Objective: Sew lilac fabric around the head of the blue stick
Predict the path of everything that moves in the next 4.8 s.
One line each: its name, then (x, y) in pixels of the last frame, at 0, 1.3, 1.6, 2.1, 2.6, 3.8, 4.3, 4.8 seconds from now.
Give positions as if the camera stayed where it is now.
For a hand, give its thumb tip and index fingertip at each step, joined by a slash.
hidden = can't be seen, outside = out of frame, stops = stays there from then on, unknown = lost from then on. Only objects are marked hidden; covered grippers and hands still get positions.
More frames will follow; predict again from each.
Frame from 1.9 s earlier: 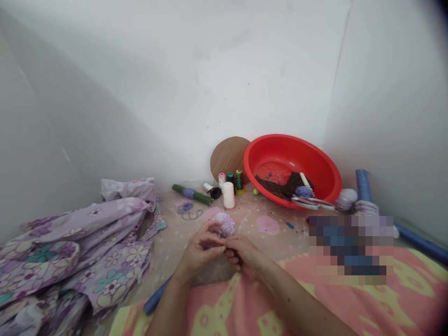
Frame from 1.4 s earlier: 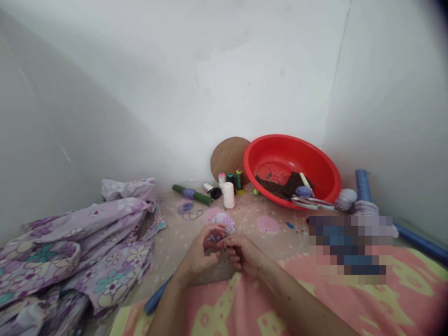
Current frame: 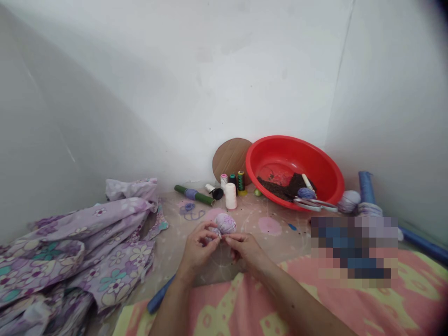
right hand: (225, 237)/(223, 242) (225, 241)/(221, 246) (224, 240)/(218, 240) (225, 242)/(218, 242) (225, 243)/(220, 246) (225, 244)/(219, 248) (226, 238)/(227, 246) (228, 238)/(232, 246)

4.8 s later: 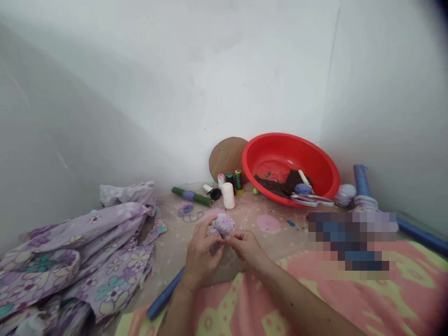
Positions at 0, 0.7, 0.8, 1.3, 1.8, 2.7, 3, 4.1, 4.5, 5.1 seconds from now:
right hand: (227, 238)/(230, 247) (228, 238)/(232, 246) (228, 238)/(233, 247) (226, 240)/(227, 247) (228, 240)/(230, 247) (228, 241)/(221, 243) stops

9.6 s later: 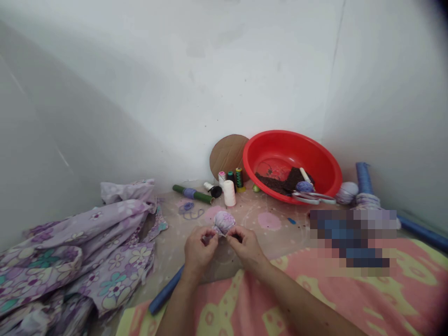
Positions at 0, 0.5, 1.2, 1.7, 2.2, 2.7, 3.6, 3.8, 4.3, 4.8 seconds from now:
right hand: (229, 238)/(227, 241) (228, 235)/(227, 239) (229, 236)/(228, 238) (229, 235)/(229, 238) (231, 228)/(229, 236) (224, 239)/(227, 244) (229, 245)/(228, 245) stops

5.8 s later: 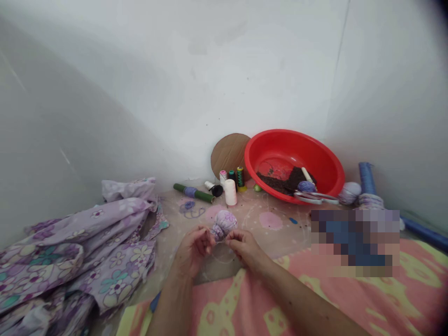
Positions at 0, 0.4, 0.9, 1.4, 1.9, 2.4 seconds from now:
sewing needle with white thread: (224, 241) (223, 239) (220, 244) (225, 246) (225, 251) (227, 239)
left hand: (208, 231)/(209, 234) (206, 230)/(208, 230) (199, 227)/(203, 223) (195, 227)/(197, 217) (199, 227)/(198, 221) (220, 235)/(222, 234)
right hand: (229, 243)/(228, 245) (227, 241)/(222, 234) (224, 246)/(220, 246) (229, 249)/(225, 251) (224, 253)/(230, 257) (230, 241)/(231, 246)

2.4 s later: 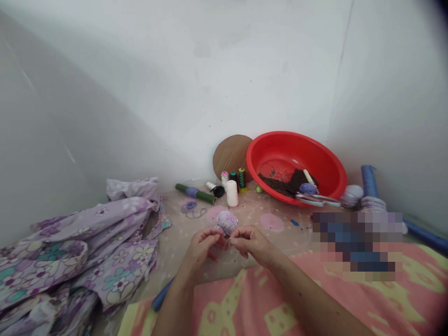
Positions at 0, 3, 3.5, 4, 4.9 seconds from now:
sewing needle with white thread: (228, 239) (237, 198) (221, 167) (282, 112) (218, 218)
right hand: (232, 241)/(233, 246) (243, 201)/(235, 199) (233, 163)/(222, 160) (277, 115)/(263, 109) (219, 214)/(219, 218)

